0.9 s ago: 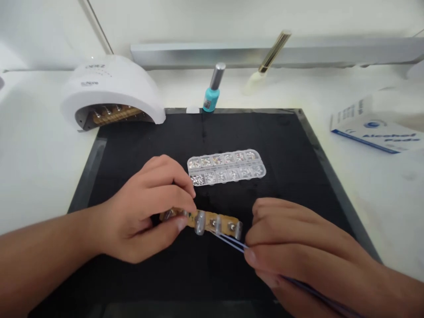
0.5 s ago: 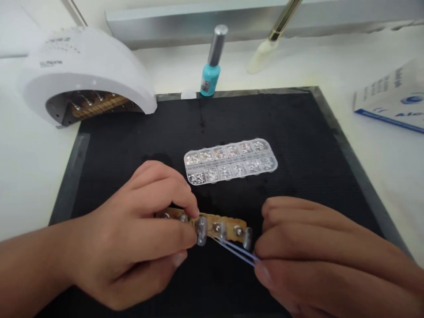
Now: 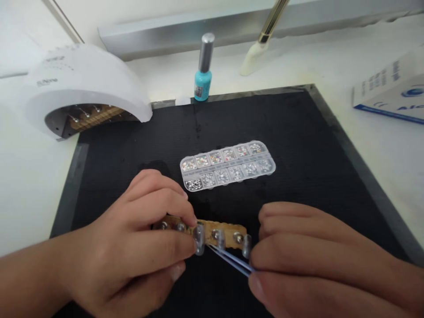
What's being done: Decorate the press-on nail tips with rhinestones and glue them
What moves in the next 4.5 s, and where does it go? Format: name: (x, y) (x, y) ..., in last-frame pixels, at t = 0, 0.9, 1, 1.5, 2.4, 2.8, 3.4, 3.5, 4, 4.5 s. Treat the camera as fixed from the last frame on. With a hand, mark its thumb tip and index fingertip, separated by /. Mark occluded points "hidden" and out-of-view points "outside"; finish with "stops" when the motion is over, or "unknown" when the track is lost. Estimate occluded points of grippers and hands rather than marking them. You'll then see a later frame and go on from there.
blue tweezers: (295, 300) (345, 239) (349, 245) (345, 250) (301, 289) (302, 293) (313, 286) (324, 263) (335, 250) (335, 249)
left hand: (170, 245)/(195, 252) (180, 247)/(204, 244) (181, 250)/(203, 249) (179, 250)/(201, 250) (175, 244)/(192, 244) (177, 246)/(194, 244) (174, 248)/(195, 250) (176, 250)/(198, 250) (181, 256)/(205, 251) (179, 257)/(208, 246)
right hand: (260, 267)/(264, 299) (321, 222)/(306, 224) (316, 223)/(308, 229) (291, 228)/(293, 242) (271, 262)/(261, 287) (271, 267)/(264, 294) (283, 271)/(271, 288) (297, 261)/(282, 276) (282, 229)/(281, 240) (287, 238)/(286, 251)

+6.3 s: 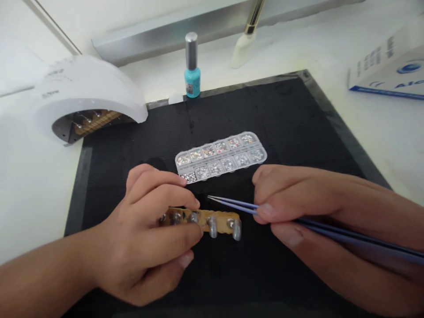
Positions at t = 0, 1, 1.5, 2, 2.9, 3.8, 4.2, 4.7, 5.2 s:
blue tweezers: (306, 223) (300, 217) (301, 219) (302, 220) (311, 219) (240, 166) (227, 183) stops
left hand: (181, 241)/(199, 236) (172, 202)/(184, 202) (172, 178)/(172, 179) (175, 175)/(182, 179) (168, 169)/(168, 175) (164, 172)/(191, 158) (165, 172)/(199, 147) (165, 171)/(199, 148) (163, 169)/(191, 153)
right hand: (269, 211)/(262, 227) (263, 200)/(253, 213) unknown

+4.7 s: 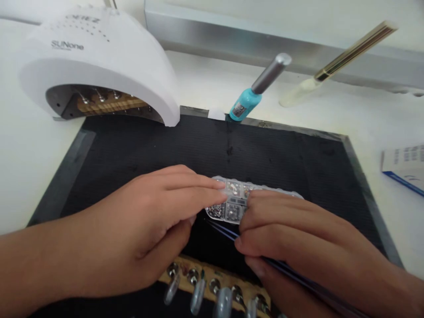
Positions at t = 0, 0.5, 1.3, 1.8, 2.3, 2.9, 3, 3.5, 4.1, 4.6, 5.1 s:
left hand: (192, 212)/(249, 199) (190, 208)/(234, 200) (191, 209)/(235, 199) (184, 213)/(226, 201) (181, 211)/(208, 210) (177, 274)/(217, 283) (177, 279)/(215, 283) (169, 304)/outside (167, 294)/(209, 306) (167, 296)/(210, 304) (168, 300)/(212, 304)
right hand: (252, 250)/(241, 266) (252, 248)/(242, 259) (256, 245)/(246, 255) unknown

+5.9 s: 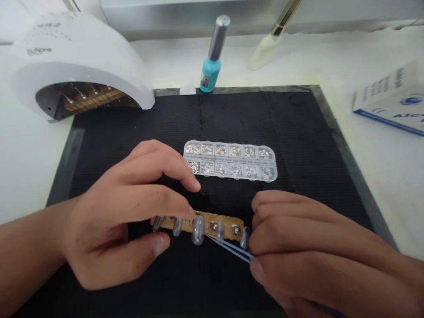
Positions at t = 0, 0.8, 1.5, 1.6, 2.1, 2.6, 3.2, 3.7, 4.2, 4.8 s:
left hand: (157, 225)/(187, 218) (154, 224)/(187, 217) (155, 223)/(187, 218) (156, 223)/(186, 218) (155, 224)/(189, 218) (155, 219)/(184, 213) (171, 168)/(197, 150) (181, 165)/(193, 151) (198, 159)/(203, 151) (200, 157)/(200, 161)

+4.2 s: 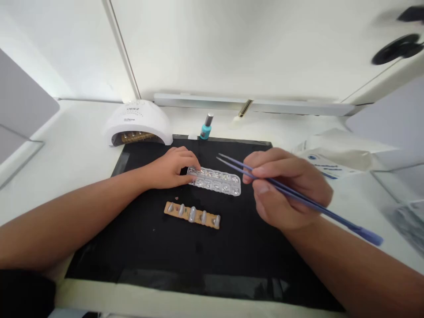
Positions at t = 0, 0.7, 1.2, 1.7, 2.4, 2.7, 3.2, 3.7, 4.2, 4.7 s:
blue tweezers: (286, 190) (271, 185) (253, 186) (250, 175) (248, 178) (247, 179) (247, 180) (249, 178) (248, 179) (237, 191)
left hand: (196, 178)/(199, 174) (197, 176)/(197, 179) (197, 183)/(197, 179) (195, 185)/(197, 181) (196, 188)/(195, 182) (197, 182)/(193, 183) (197, 190)/(193, 184) (200, 193)/(196, 185) (201, 184)/(196, 186) (203, 180)/(198, 184)
right hand: (249, 185)/(244, 171) (245, 184)/(240, 182) (229, 188)/(226, 191) (228, 180)/(229, 185) (227, 183)/(229, 187) (225, 184)/(226, 189) (224, 184)/(227, 191) (225, 184)/(227, 189) (223, 186)/(225, 191) (223, 192)/(219, 193)

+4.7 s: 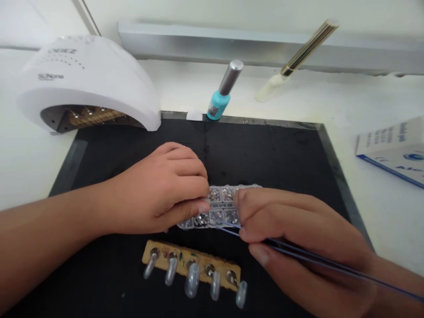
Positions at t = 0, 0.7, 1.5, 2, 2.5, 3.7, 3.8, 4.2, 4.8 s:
blue tweezers: (291, 250) (269, 247) (269, 247) (270, 247) (282, 233) (276, 258) (276, 258) (284, 268) (278, 272)
right hand: (250, 234)/(246, 247) (245, 233)/(231, 247) unknown

